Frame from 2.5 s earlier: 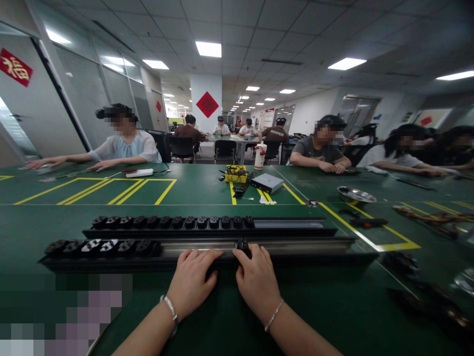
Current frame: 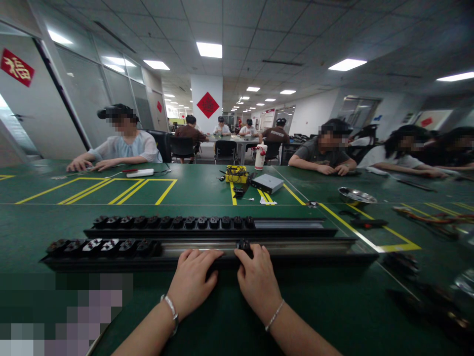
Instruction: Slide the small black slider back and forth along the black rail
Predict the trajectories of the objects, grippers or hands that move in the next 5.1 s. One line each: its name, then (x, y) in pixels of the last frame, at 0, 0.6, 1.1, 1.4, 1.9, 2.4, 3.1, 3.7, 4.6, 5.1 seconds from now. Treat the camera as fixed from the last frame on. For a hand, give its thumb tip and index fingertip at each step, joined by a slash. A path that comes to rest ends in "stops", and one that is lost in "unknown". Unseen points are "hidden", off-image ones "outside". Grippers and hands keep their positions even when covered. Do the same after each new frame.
small black slider: (244, 245) (244, 245) (245, 246) (245, 246) (247, 246) (248, 244) (249, 246) (251, 245) stops
right hand: (246, 264)/(235, 252) (247, 264)/(236, 252) (248, 265)/(236, 248) (248, 268)/(236, 248) (248, 267)/(237, 247) (248, 267)/(239, 247) (249, 267)/(240, 248) (249, 266)/(241, 247) stops

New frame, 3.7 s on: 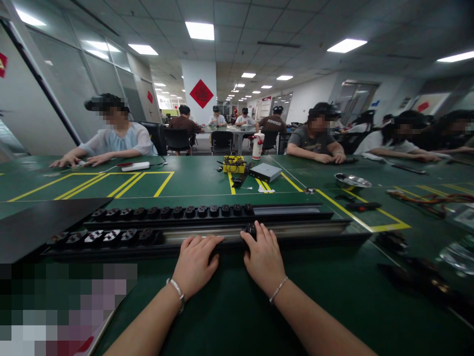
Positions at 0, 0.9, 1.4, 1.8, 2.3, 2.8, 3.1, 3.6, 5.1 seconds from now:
right hand: (250, 250)/(241, 233) (252, 249)/(244, 234) (253, 248)/(245, 234) (245, 244)/(245, 234) (253, 235)/(258, 219) (254, 234)/(257, 223) stops

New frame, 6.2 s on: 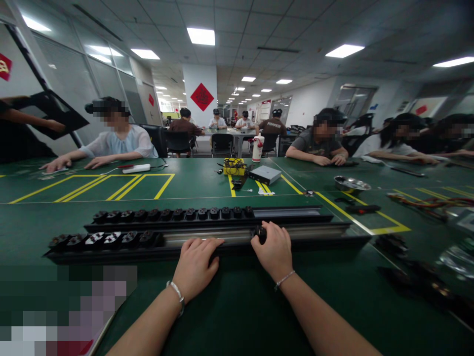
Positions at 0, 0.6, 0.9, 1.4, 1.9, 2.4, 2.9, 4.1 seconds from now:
left hand: (215, 257)/(224, 242) (215, 257)/(224, 243) (215, 257)/(224, 242) (215, 257)/(223, 243) (215, 257)/(224, 242) (215, 257)/(225, 242) (215, 257)/(224, 243) (248, 250)/(245, 245)

